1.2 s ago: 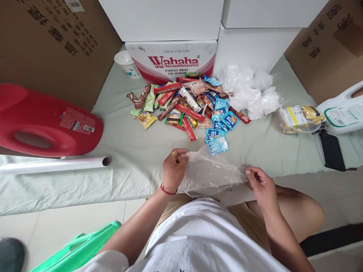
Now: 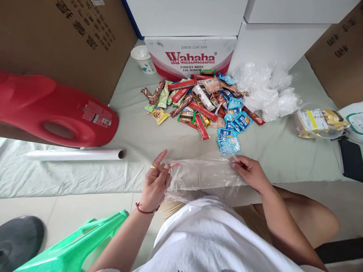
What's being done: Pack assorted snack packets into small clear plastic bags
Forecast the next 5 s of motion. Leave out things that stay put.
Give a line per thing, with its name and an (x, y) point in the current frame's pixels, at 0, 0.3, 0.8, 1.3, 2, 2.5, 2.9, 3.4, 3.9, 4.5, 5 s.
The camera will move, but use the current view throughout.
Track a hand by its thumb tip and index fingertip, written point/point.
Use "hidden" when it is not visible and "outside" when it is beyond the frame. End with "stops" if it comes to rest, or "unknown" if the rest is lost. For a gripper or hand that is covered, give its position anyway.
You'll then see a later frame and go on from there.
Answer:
clear plastic wrap sheet: (203, 174) (202, 165) (213, 172) (213, 167) (209, 166) (205, 171) (207, 169) (208, 169) (208, 168) stops
long red snack packets: (202, 119) (202, 119) (202, 119) (201, 118) (200, 109) (203, 151) (201, 154) (204, 151) (201, 157) (206, 158) (206, 158)
left hand: (169, 164)/(166, 151) (171, 157)/(145, 137) (186, 164)/(194, 158) (197, 158)/(200, 146) (193, 155)/(198, 146) (191, 153)/(196, 141) (186, 153)/(194, 143) (184, 153)/(194, 141) (183, 153)/(194, 141) (184, 153)/(194, 143) (186, 152)/(193, 143)
right hand: (233, 164)/(233, 165) (237, 154)/(236, 154) (234, 152)/(231, 151) (195, 132)/(205, 131) (202, 116)/(208, 113) (209, 158)/(213, 154) (207, 158)/(206, 153) (208, 154)/(209, 152) (200, 163)/(201, 150) (184, 88)/(179, 81) (182, 89)/(182, 89)

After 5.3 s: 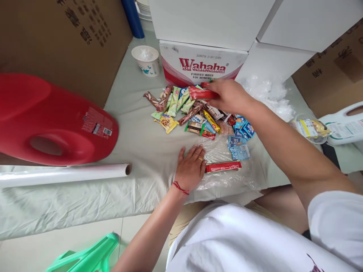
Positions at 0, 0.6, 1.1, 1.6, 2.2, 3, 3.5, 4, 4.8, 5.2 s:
clear plastic wrap sheet: (227, 174) (228, 172) (226, 172) (222, 160) (228, 157) (221, 158) (218, 159) (215, 165) (222, 159) (223, 157)
long red snack packets: (223, 166) (223, 166) (229, 166) (226, 167) (232, 165) (224, 165) (220, 166) (218, 167) (229, 167) (231, 165)
long red snack packets: (203, 94) (216, 157) (224, 159) (220, 159) (230, 158) (220, 156) (217, 158) (215, 159) (226, 162) (229, 158)
left hand: (205, 160)/(207, 150) (200, 161)/(206, 151) (198, 160)/(204, 150) (199, 153)/(202, 148) (226, 174)/(231, 168) (199, 150)/(195, 146) (201, 160)/(197, 163) (206, 162)/(200, 166) (224, 171)/(228, 160) (221, 168)/(222, 160)
right hand: (210, 101)/(210, 97) (225, 158)/(222, 157) (231, 177)/(226, 159) (234, 156)/(229, 158) (226, 149)/(223, 151) (228, 152)/(225, 143) (224, 159)/(216, 156) (219, 162)/(213, 159) (221, 151)/(218, 153) (215, 141)/(212, 134)

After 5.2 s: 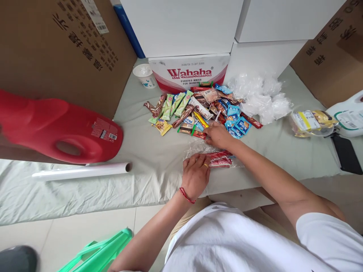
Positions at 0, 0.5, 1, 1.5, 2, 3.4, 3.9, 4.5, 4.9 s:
clear plastic wrap sheet: (213, 155) (211, 161) (203, 163) (197, 164) (205, 161) (201, 159) (201, 161) (213, 157) (214, 155)
long red snack packets: (219, 162) (212, 164) (204, 165) (204, 165) (207, 163) (202, 161) (201, 163) (213, 159) (214, 156)
long red snack packets: (218, 156) (211, 160) (204, 160) (204, 160) (207, 158) (202, 156) (201, 157) (212, 155) (214, 152)
left hand: (208, 165)/(211, 158) (203, 166)/(211, 159) (195, 161)/(189, 142) (175, 154)/(171, 154) (191, 162)/(187, 165) (213, 177)/(221, 163) (192, 170)/(196, 164) (205, 173)/(207, 158) (208, 172)/(212, 157)
right hand: (206, 140)/(204, 134) (213, 158)/(208, 159) (216, 167)/(201, 164) (216, 167)/(200, 167) (213, 172)/(202, 167) (209, 154)/(208, 153) (211, 162)/(206, 151) (214, 173)/(208, 161) (211, 177)/(206, 163)

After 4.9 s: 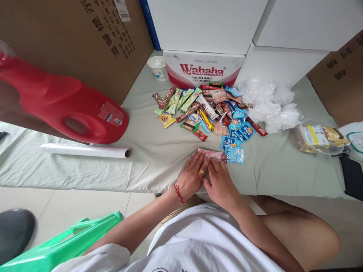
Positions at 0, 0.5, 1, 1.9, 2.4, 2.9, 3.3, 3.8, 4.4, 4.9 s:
clear plastic wrap sheet: (212, 155) (211, 157) (211, 156) (239, 161) (320, 152) (328, 128) (324, 130) stops
long red snack packets: (212, 156) (211, 160) (211, 159) (244, 163) (327, 155) (334, 130) stops
long red snack packets: (212, 153) (211, 154) (212, 153) (237, 157) (314, 147) (321, 127) (318, 129) stops
clear plastic wrap sheet: hidden hidden hidden hidden hidden hidden (288, 117) (280, 120) (230, 148) (230, 151)
left hand: (204, 171)/(210, 157) (202, 168)/(209, 159) (206, 168)/(210, 157) (232, 165)/(232, 162) (219, 166)/(219, 162) unknown
right hand: (206, 177)/(203, 162) (219, 163)/(215, 157) (219, 171)/(210, 164) (239, 169)/(234, 161) (307, 151)/(304, 149) (329, 125)/(334, 123) (337, 131)/(342, 126) (282, 123)/(283, 122) (231, 154)/(231, 153) (243, 149)/(238, 147)

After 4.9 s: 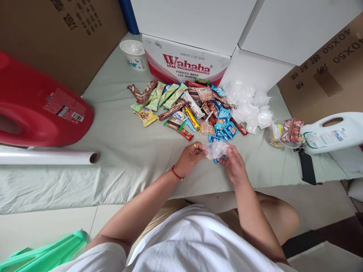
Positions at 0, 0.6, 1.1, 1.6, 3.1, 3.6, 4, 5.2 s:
clear plastic wrap sheet: (217, 150) (215, 147) (216, 141) (219, 156) (217, 159) (199, 170) (209, 176) (185, 176)
left hand: (209, 152)/(203, 152) (207, 149)/(204, 153) (203, 146)/(197, 141) (207, 153)/(204, 155) (194, 138)/(192, 146) (170, 153)/(170, 137) (201, 160)/(200, 162) unknown
right hand: (230, 149)/(225, 146) (230, 144)/(229, 139) (227, 145)/(227, 150) (238, 149)/(231, 154) (223, 172)/(219, 170) (209, 191)/(202, 189) (215, 190)/(207, 190) (200, 151)/(202, 158)

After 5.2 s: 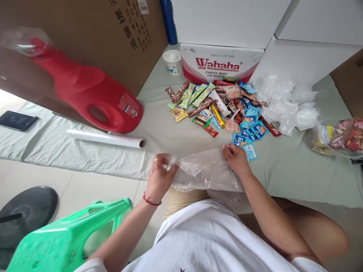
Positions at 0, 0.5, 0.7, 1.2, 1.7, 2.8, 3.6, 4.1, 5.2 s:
clear plastic wrap sheet: (206, 169) (211, 163) (212, 163) (215, 161) (217, 162) (218, 164) (216, 168) (214, 168) (211, 166)
small peach snack packet: (232, 127) (232, 127) (232, 127) (232, 127) (232, 127) (232, 127) (232, 127) (232, 126) (210, 158)
right hand: (223, 147)/(224, 154) (234, 144)/(234, 149) (234, 143)/(234, 150) (238, 143)/(240, 151) (231, 153)/(230, 142) (186, 181)/(185, 165) (224, 139)/(219, 136) (238, 131)/(235, 121) (235, 98)/(232, 88)

